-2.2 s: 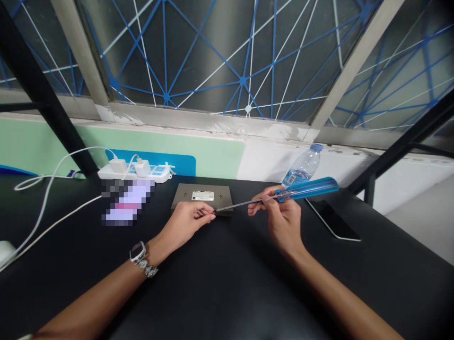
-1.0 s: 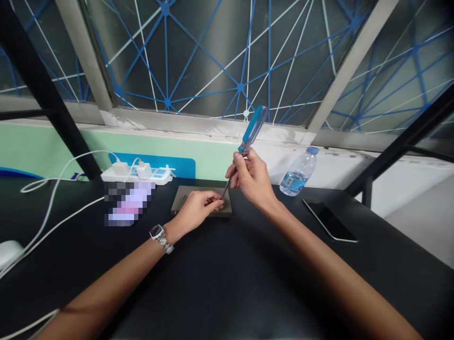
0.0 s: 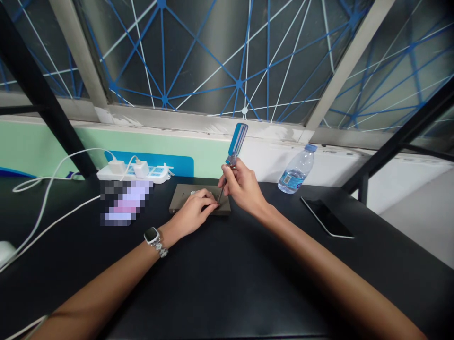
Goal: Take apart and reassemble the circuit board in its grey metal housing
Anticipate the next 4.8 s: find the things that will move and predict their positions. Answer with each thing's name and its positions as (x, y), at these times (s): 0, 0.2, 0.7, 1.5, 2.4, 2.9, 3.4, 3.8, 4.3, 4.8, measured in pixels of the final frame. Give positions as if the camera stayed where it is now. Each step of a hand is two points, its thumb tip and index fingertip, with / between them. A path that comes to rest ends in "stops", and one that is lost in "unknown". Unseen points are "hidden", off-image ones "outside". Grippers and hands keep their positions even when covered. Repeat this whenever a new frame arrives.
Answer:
left hand: (218, 203)/(220, 211) (217, 203)/(220, 208) (222, 201)/(221, 203) (221, 201)/(222, 194) (222, 200)/(224, 194) (222, 200)/(225, 199) (224, 200)/(222, 195) (220, 198)/(224, 198) (224, 200)/(221, 197) (221, 199)/(228, 199)
right hand: (221, 168)/(226, 173) (221, 168)/(225, 173) (217, 171)/(227, 176) (218, 182)/(222, 181) (217, 184)/(215, 186) (214, 183)/(219, 183) (216, 184)/(221, 184) (218, 182)/(214, 177) (216, 182)/(225, 181) (219, 183)/(214, 182)

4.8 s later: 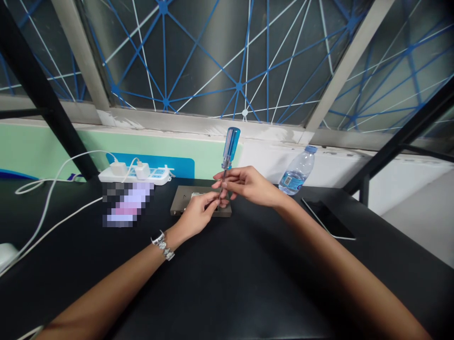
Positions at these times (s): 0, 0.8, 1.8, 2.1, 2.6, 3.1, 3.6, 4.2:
left hand: (222, 201)/(229, 200) (222, 200)/(224, 199) (221, 201)/(226, 202) (226, 202)/(219, 198) (222, 198)/(226, 199) stops
right hand: (221, 184)/(215, 183) (217, 184)/(215, 178) (219, 186)/(216, 183) (216, 186)/(224, 185) (217, 187)/(214, 182) (215, 185)/(225, 183) (220, 186)/(213, 182) (215, 185)/(220, 183)

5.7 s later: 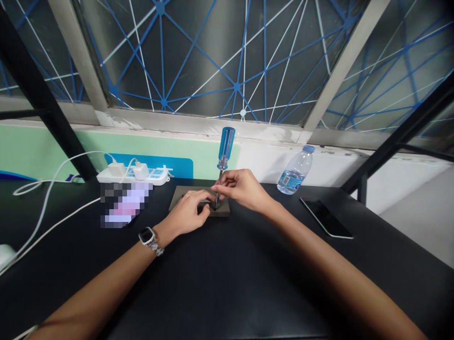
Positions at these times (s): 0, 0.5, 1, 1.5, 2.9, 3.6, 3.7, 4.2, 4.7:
blue-handled screwdriver: (221, 168) (236, 157) (246, 198) (245, 202) (226, 160) (225, 162) (225, 162) (223, 162) (219, 163)
grey metal housing base with green circuit board: (200, 200) (200, 200) (201, 201) (196, 206) (203, 229) stops
left hand: (207, 206)/(216, 203) (201, 213)/(217, 212) (209, 214)/(216, 189) (207, 193)/(190, 198) (204, 203)/(214, 194) stops
right hand: (213, 189)/(218, 192) (223, 169)/(231, 175) (241, 195)/(243, 203) (240, 201)/(244, 210) (217, 171)/(222, 174) (217, 173)/(220, 175) (217, 173)/(220, 174) (215, 175)/(218, 174) (214, 175)/(211, 169)

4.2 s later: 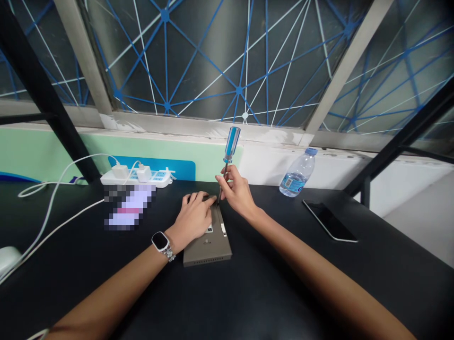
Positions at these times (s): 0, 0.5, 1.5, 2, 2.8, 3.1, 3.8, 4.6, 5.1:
blue-handled screwdriver: (226, 165) (222, 166) (230, 166) (226, 165) (225, 166) (223, 165) (223, 166) (247, 164) (264, 187)
left hand: (207, 206)/(217, 198) (207, 207)/(216, 199) (222, 197)/(224, 197) (227, 196)/(224, 199) (221, 195)/(223, 197) (225, 193)/(222, 200) (220, 196)/(222, 197) (214, 199)/(217, 198) (218, 203)/(218, 206)
right hand: (219, 178)/(222, 177) (218, 178)/(214, 172) (218, 180)/(219, 176) (219, 179)/(216, 178) (220, 181)/(220, 183) (216, 183)/(214, 181) (220, 183)/(217, 179) (236, 176)/(235, 177) (246, 195)/(253, 194)

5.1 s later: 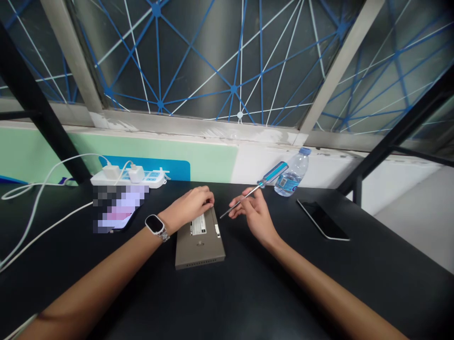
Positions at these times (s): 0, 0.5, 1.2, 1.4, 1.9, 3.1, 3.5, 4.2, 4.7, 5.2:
blue-handled screwdriver: (256, 188) (260, 189) (246, 157) (250, 178) (242, 207) (242, 234) stops
grey metal housing base with green circuit board: (199, 234) (199, 234) (199, 234) (199, 234) (199, 234) (205, 203) (206, 226) (204, 228) (197, 241) (196, 241)
grey metal housing cover: hidden hidden hidden hidden hidden hidden (208, 221) (235, 189) (218, 205) (210, 200)
left hand: (212, 203)/(212, 207) (210, 203)/(209, 210) (202, 195)/(204, 197) (185, 198)/(185, 200) (178, 203)/(180, 204) (167, 183)/(166, 169) (199, 204)/(205, 203) (199, 203)/(198, 204) (191, 215)/(195, 214) (193, 215)/(194, 217)
right hand: (240, 195)/(247, 195) (241, 195)/(248, 195) (230, 167)/(233, 168) (237, 181)/(240, 182) (234, 204)/(239, 206) (227, 218)/(228, 189) (237, 217)/(232, 205) (241, 205)/(244, 194) (227, 231)/(224, 234) (224, 232)/(226, 233)

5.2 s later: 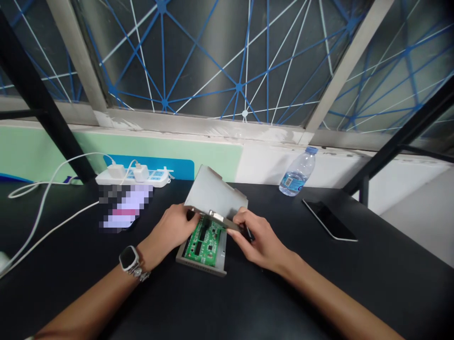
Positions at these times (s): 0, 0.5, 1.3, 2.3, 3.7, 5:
grey metal housing cover: (216, 199) (219, 201) (233, 206) (237, 210) (215, 200) (218, 187)
left hand: (199, 215)/(200, 216) (204, 212)/(205, 201) (200, 211)/(215, 204) (214, 224)/(224, 220) (198, 188)/(198, 191) (201, 219)/(210, 202)
right hand: (232, 232)/(234, 233) (233, 229)/(239, 229) (253, 204)/(247, 216) (231, 215)/(233, 222) (219, 223)/(220, 229) (229, 178)/(225, 178)

